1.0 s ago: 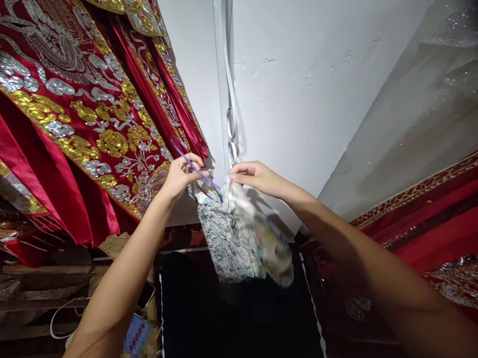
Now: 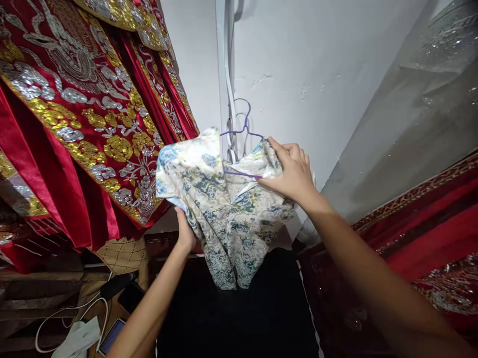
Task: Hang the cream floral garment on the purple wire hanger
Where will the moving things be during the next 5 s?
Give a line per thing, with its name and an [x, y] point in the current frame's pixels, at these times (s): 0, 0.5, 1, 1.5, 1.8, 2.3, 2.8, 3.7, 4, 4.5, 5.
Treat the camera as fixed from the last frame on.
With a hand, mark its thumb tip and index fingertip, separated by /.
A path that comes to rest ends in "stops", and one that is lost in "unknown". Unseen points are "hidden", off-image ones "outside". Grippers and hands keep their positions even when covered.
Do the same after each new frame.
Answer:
cream floral garment: [228, 214] [228, 223] [230, 216] [232, 208] [236, 217] [241, 215] [245, 246] [239, 233] [243, 229] [252, 215] [275, 254]
purple wire hanger: [243, 151] [236, 169] [236, 169] [236, 169] [236, 169] [236, 169] [236, 169] [236, 169] [250, 170] [239, 164] [247, 188]
left hand: [180, 206]/[198, 199] [217, 235]/[214, 230] [232, 251]/[232, 244] [231, 239]/[232, 242] [237, 177]/[241, 173] [180, 207]/[182, 206] [233, 223]/[235, 225] [199, 219]/[195, 220] [202, 184]/[208, 185] [200, 168]/[198, 167] [228, 182]/[226, 179]
right hand: [258, 178]/[270, 139] [249, 225]/[247, 235] [233, 249]/[236, 259] [246, 171]/[244, 176] [242, 178]/[240, 186] [244, 229]/[241, 240] unknown

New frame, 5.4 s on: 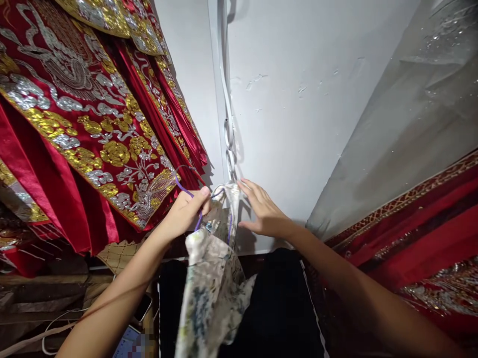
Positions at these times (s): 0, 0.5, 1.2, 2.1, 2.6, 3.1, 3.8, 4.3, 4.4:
cream floral garment: [214, 278] [214, 220] [222, 218] [230, 212] [228, 208] [223, 210] [244, 242] [228, 234] [232, 231]
purple wire hanger: [203, 209] [225, 157] [225, 169] stops
left hand: [210, 188]/[206, 219] [152, 191]/[179, 190] [212, 235]/[212, 231] [233, 245]/[236, 245] [235, 223]/[238, 219] [160, 171]/[166, 170] [241, 223]/[246, 222] [202, 238]/[198, 240] [190, 227]/[189, 228]
right hand: [239, 221]/[237, 184] [252, 167]/[255, 144] [248, 206]/[245, 204] [228, 232]/[232, 246] [233, 164]/[232, 175] [231, 206]/[232, 217] [236, 252]/[233, 238] [242, 193]/[234, 190] [249, 194]/[241, 190]

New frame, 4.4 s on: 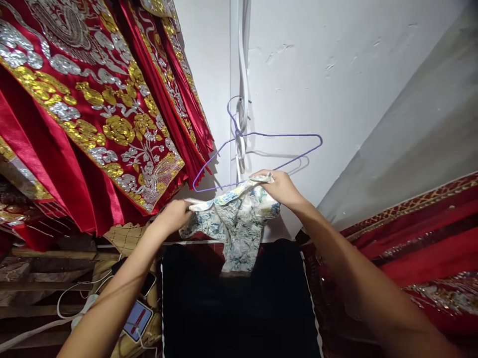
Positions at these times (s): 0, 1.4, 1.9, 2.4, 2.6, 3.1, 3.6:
cream floral garment: [239, 221] [263, 201] [229, 270] [233, 214] [235, 208] [237, 213] [237, 207]
purple wire hanger: [246, 154] [242, 143] [207, 187] [259, 150] [250, 140] [245, 158] [245, 158]
left hand: [196, 214]/[195, 215] [214, 147]/[212, 156] [221, 168]/[219, 187] unknown
right hand: [259, 184]/[250, 180] [291, 139]/[296, 155] [238, 204]/[233, 175] [276, 179]/[290, 142] [275, 174]/[283, 133] [268, 217]/[263, 218] [244, 230]/[247, 245]

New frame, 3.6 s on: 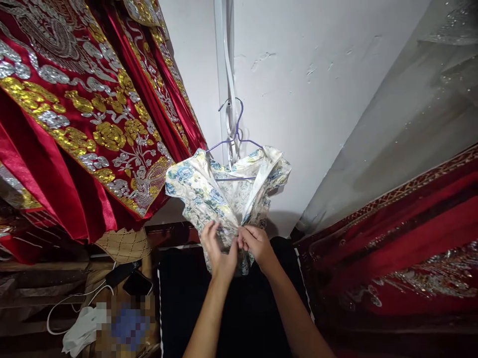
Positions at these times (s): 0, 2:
cream floral garment: [230, 206] [240, 240]
left hand: [230, 234]/[214, 222] [235, 211]/[240, 210]
right hand: [237, 228]/[241, 242] [231, 236]/[227, 224]

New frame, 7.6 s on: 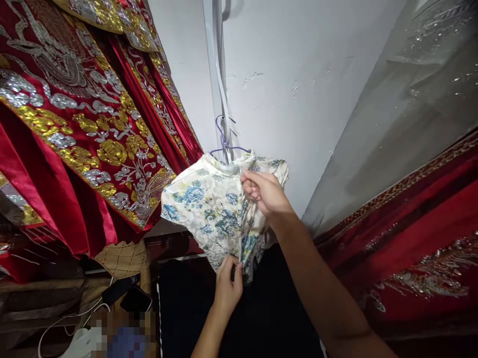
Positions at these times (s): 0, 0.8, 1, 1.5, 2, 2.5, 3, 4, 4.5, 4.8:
cream floral garment: [224, 211] [227, 209] [222, 207] [242, 230] [247, 272] [224, 227] [228, 230] [240, 228] [232, 230] [229, 232]
purple wire hanger: [227, 157] [227, 157] [227, 157] [227, 157] [227, 157] [227, 157] [237, 168] stops
left hand: [241, 264]/[242, 272] [188, 165]/[191, 166] [147, 183]/[151, 187] [208, 222]/[209, 227] [248, 238]/[253, 227] [195, 225]/[186, 233] [193, 174]/[192, 175] [194, 219]/[200, 217] [174, 206]/[182, 207] [170, 204]/[176, 205]
right hand: [244, 170]/[245, 183] [232, 187]/[235, 198] [237, 211]/[241, 224] [258, 258]/[267, 273] [244, 250]/[234, 246] [247, 182]/[242, 183] [251, 191]/[249, 196] [259, 185]/[265, 193] [257, 185]/[265, 193] [255, 186]/[264, 193]

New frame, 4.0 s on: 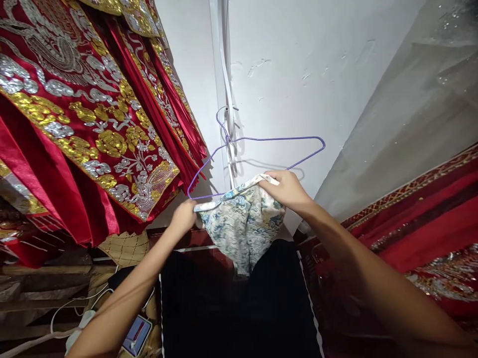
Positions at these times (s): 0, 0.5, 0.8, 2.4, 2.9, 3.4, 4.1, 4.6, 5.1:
cream floral garment: [240, 224] [232, 226] [230, 228] [250, 209] [243, 210] [237, 210] [212, 268] [227, 219] [236, 216]
purple wire hanger: [239, 162] [239, 162] [239, 162] [234, 154] [232, 155] [231, 157] [189, 213] [243, 161] [233, 162]
left hand: [194, 214]/[201, 212] [175, 200]/[183, 202] [171, 199]/[176, 199] [191, 175]/[190, 182] unknown
right hand: [261, 181]/[267, 189] [259, 181]/[267, 189] [257, 182]/[266, 189] [305, 160]/[311, 156] unknown

